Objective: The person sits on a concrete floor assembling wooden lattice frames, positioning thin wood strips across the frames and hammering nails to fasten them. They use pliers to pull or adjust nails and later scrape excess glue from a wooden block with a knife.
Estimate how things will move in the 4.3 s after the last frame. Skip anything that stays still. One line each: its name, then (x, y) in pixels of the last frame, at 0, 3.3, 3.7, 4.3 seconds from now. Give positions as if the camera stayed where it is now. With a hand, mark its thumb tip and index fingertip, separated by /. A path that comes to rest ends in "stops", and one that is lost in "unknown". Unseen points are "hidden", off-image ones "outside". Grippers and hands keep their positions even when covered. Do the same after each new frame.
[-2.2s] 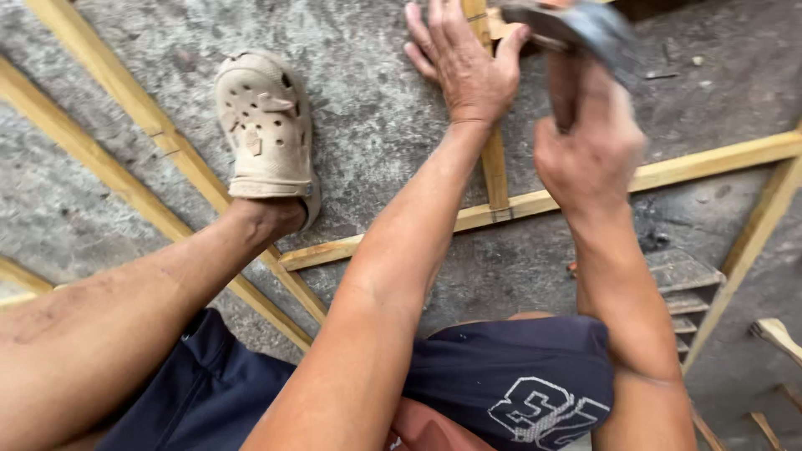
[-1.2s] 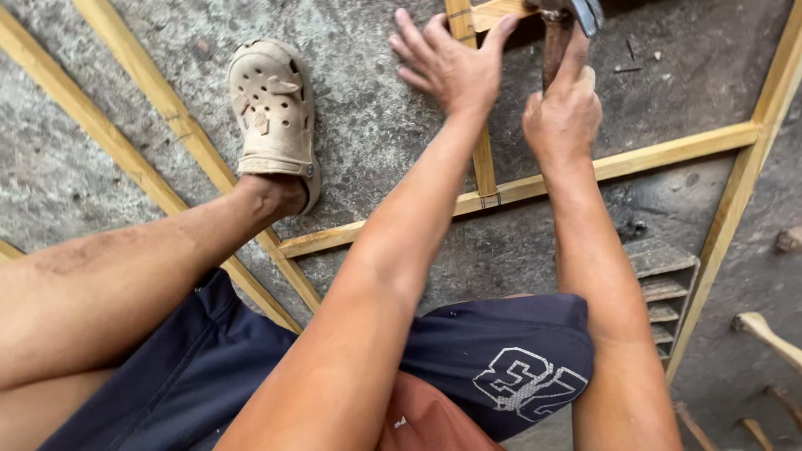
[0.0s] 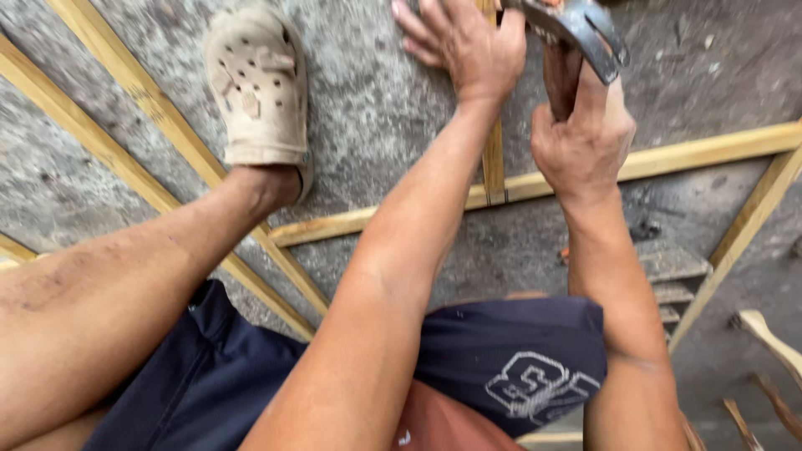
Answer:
claw hammer with wooden handle: (568, 65) (560, 254) (520, 249) (563, 247)
right hand: (563, 110)/(597, 51) (527, 260)/(573, 246) (498, 253)/(543, 240) (532, 255)/(586, 249)

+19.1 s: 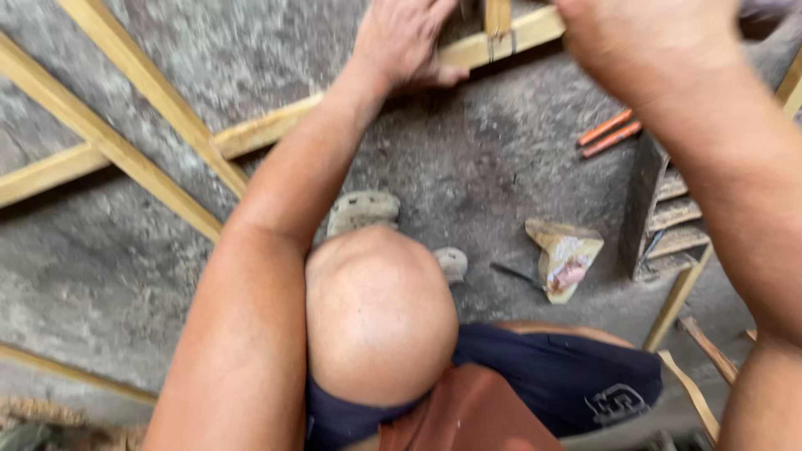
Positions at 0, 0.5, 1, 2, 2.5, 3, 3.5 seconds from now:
claw hammer with wooden handle: (756, 18) (611, 117) (550, 159) (525, 189) (525, 189) (525, 189) (509, 201)
orange-handled pliers: (614, 132) (614, 132) (614, 132) (564, 91) (552, 64) (594, 103) (593, 142)
right hand: (585, 21)/(580, 5) (648, 14)/(645, 7) (569, 193)/(576, 158) (563, 129)/(563, 116) (567, 87)/(562, 84) (595, 120)/(605, 105) (499, 218)/(511, 201)

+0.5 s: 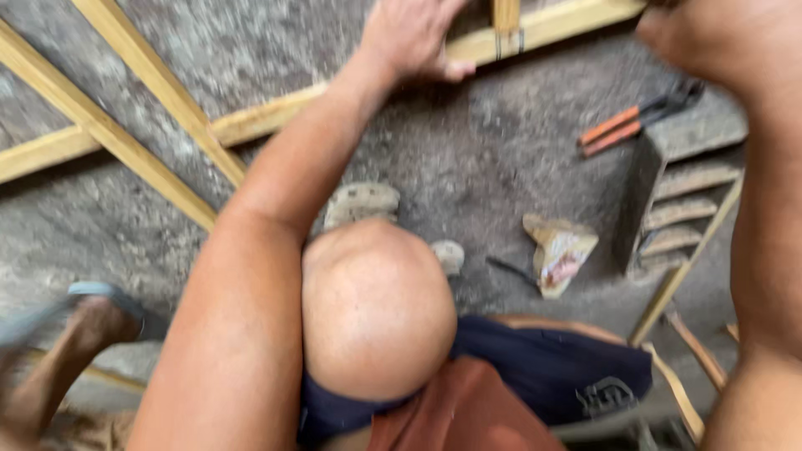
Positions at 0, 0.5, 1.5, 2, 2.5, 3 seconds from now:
claw hammer with wooden handle: (613, 117) (549, 158) (524, 187) (524, 187) (524, 187) (508, 198)
orange-handled pliers: (634, 120) (634, 120) (567, 89) (557, 61) (594, 103) (591, 142)
right hand: (653, 14)/(650, 7) (567, 191)/(574, 157) (564, 127)/(564, 115) (571, 84)/(566, 82) (596, 120)/(606, 105) (496, 215)/(509, 198)

